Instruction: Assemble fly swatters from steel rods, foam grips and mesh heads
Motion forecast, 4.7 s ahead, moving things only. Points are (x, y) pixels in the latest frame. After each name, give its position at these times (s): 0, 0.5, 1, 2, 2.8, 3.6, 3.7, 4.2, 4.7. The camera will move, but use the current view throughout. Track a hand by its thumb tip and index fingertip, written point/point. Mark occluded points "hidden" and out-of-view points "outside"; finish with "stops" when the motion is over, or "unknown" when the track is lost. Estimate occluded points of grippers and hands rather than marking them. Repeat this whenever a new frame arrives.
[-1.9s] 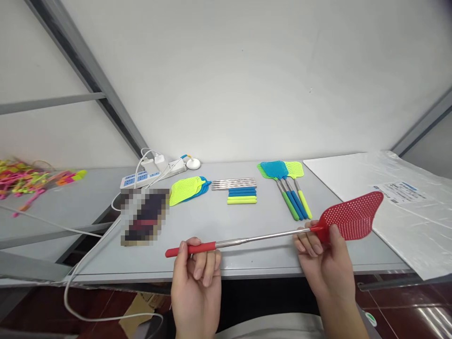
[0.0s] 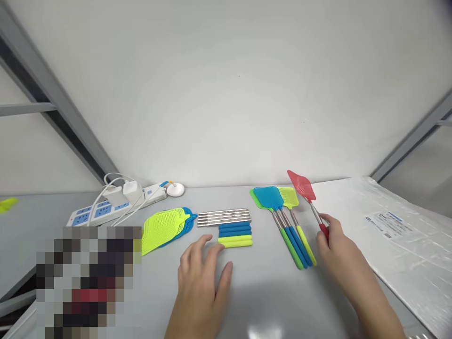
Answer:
red fly swatter: (311, 203) (286, 207) stops
yellow-green foam grip: (237, 245) (237, 245) (237, 245) (236, 251) (228, 274) (221, 328) (219, 330) outside outside
telescopic steel rod: (223, 211) (223, 211) (223, 211) (224, 214) (271, 222) (260, 264) (259, 270) outside (276, 314)
right hand: (319, 230)/(320, 217) (298, 230)/(294, 226) (269, 233)/(264, 232) (222, 212)/(224, 214) (265, 232)/(266, 225) (248, 284)/(241, 280) (243, 300)/(235, 287) (311, 264)/outside (255, 289)/outside

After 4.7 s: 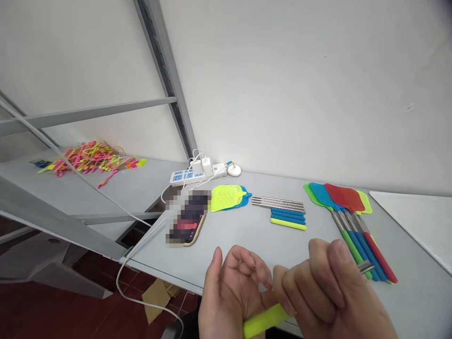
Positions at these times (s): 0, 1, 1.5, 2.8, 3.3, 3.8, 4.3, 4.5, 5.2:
yellow-green foam grip: (266, 320) (180, 273) (191, 288) hidden hidden outside hidden hidden hidden
telescopic steel rod: (364, 268) (185, 240) (205, 246) hidden hidden outside outside outside outside
yellow-green mesh swatter head: (227, 197) (221, 200) (227, 199) (394, 253) (434, 273) (442, 274) (426, 267) (417, 265) (434, 262)
left hand: (222, 244)/(249, 269) (185, 262)/(199, 252) (202, 270)/(213, 262) unknown
right hand: (343, 241)/(334, 304) (221, 211)/(218, 200) (236, 207)/(228, 207) (395, 277)/(369, 268) (416, 294)/(411, 318) (433, 306)/(411, 322) (397, 300)/(386, 309) (393, 292)/(376, 299) (404, 299)/(364, 290)

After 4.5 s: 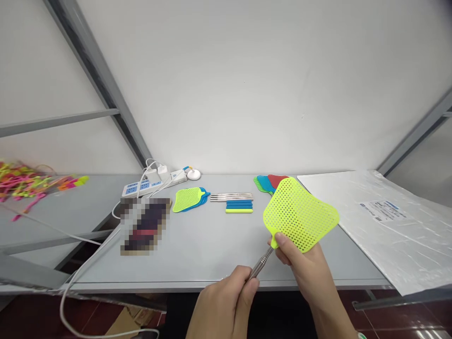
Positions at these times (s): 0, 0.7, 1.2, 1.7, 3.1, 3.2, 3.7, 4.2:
yellow-green foam grip: hidden hidden (210, 268) (170, 295) (25, 330) outside (48, 326) (108, 308)
telescopic steel rod: (261, 262) (260, 255) (252, 248) (237, 261) (265, 277) (259, 284) (286, 282) (306, 275)
yellow-green mesh swatter head: (298, 216) (299, 212) (307, 227) (296, 236) outside outside outside outside
left hand: (259, 274)/(256, 296) (251, 271)/(248, 294) (244, 290)/(257, 301) (219, 254)/(221, 285) (144, 270)/(128, 315) (129, 278)/(110, 329) (146, 271)/(143, 312) (181, 266)/(181, 303)
right hand: (277, 233)/(274, 242) (271, 231)/(263, 237) (270, 236)/(265, 238) (258, 245)/(256, 249) (407, 248)/(390, 267) (425, 253)/(405, 271) (412, 252)/(398, 264) (318, 261)/(304, 266)

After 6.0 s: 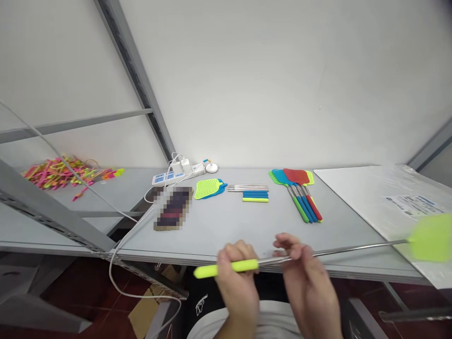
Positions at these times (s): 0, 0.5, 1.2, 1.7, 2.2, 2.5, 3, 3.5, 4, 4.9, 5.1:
yellow-green foam grip: (227, 268) (200, 253) (237, 268) (221, 253) (233, 267) (271, 257) (295, 250) (316, 190) hidden hidden hidden
telescopic steel rod: (332, 251) (315, 251) (302, 265) (277, 253) (279, 263) (318, 254) (296, 201) (311, 181) (297, 185) hidden hidden
yellow-green mesh swatter head: (433, 238) (436, 249) (389, 261) (365, 252) (345, 259) (378, 252) (295, 155) (302, 163) (288, 173) stops
left hand: (218, 245)/(233, 272) (191, 238)/(208, 260) (225, 250)/(243, 276) (212, 238)/(227, 262) (223, 248)/(242, 275) (276, 246)/(283, 272) (287, 249)/(292, 261) (268, 234)/(272, 238) (238, 223)/(239, 230) (239, 225)/(241, 235) (239, 227)/(240, 237)
right hand: (311, 247)/(298, 262) (343, 249)/(316, 239) (295, 257)/(276, 264) (343, 250)/(310, 231) (315, 256)/(291, 240) (299, 251)/(277, 249) (290, 220)/(280, 232) (314, 194)/(313, 190) (304, 194)/(305, 196) (252, 186)/(252, 181) (246, 186)/(245, 182)

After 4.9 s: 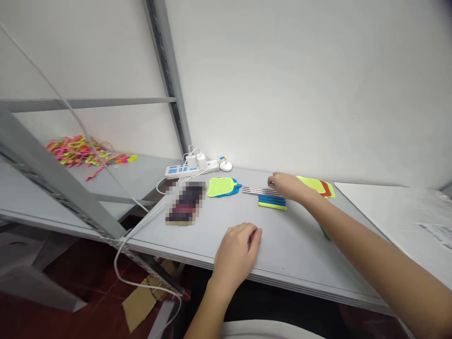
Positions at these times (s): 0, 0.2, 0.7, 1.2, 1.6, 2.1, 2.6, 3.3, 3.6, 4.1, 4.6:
yellow-green foam grip: (272, 205) (272, 205) (275, 208) (276, 220) (268, 261) (304, 283) (291, 295) (248, 279) (265, 277) (286, 275) (219, 230)
telescopic steel rod: (261, 187) (263, 190) (264, 187) (290, 162) (352, 197) (384, 246) (368, 262) (329, 295) (338, 285) (350, 269) (223, 203)
left hand: (259, 231)/(259, 242) (259, 233)/(258, 244) (266, 217)/(261, 205) (264, 220)/(261, 219) (250, 240)/(253, 239) (315, 280)/(319, 299) (255, 242)/(286, 262) (211, 238)/(229, 248) (238, 246)/(259, 257) (274, 252)/(290, 275) (218, 230)/(228, 228)
right hand: (269, 190)/(269, 184) (262, 189)/(261, 185) (264, 190)/(263, 185) (289, 168)/(288, 166) (344, 201)/(358, 200) (369, 237)/(382, 247) (346, 261)/(349, 271) (335, 269)/(318, 294) (334, 251)/(326, 285) (331, 240)/(331, 278) (233, 184)/(222, 190)

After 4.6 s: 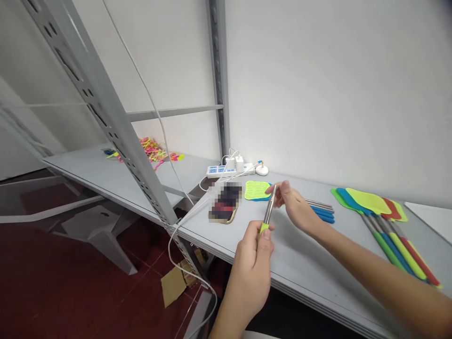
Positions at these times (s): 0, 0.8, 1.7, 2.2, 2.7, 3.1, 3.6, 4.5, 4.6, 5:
yellow-green foam grip: (263, 231) (258, 236) (313, 277) (313, 280) (313, 285) (323, 297) (332, 306) (337, 295) (338, 273) (312, 288)
telescopic steel rod: (270, 204) (273, 207) (349, 263) (351, 270) (352, 277) (365, 292) (369, 301) (412, 307) (409, 295) (377, 306)
yellow-green mesh swatter head: (256, 190) (256, 193) (451, 245) outside outside outside outside outside outside outside
left hand: (268, 231)/(276, 232) (269, 227)/(271, 227) (338, 281)/(336, 279) (330, 287)/(333, 279) (330, 291)/(336, 286) (340, 304)/(349, 301) (358, 316)/(351, 331) (348, 305)/(369, 270) (366, 295)/(377, 278) (370, 308)/(390, 304)
right hand: (281, 186)/(264, 192) (264, 199)/(258, 195) outside outside outside outside/(438, 283) (438, 286)/(426, 308) (451, 294)/(430, 313) (438, 292)/(420, 304) (426, 307)/(410, 338)

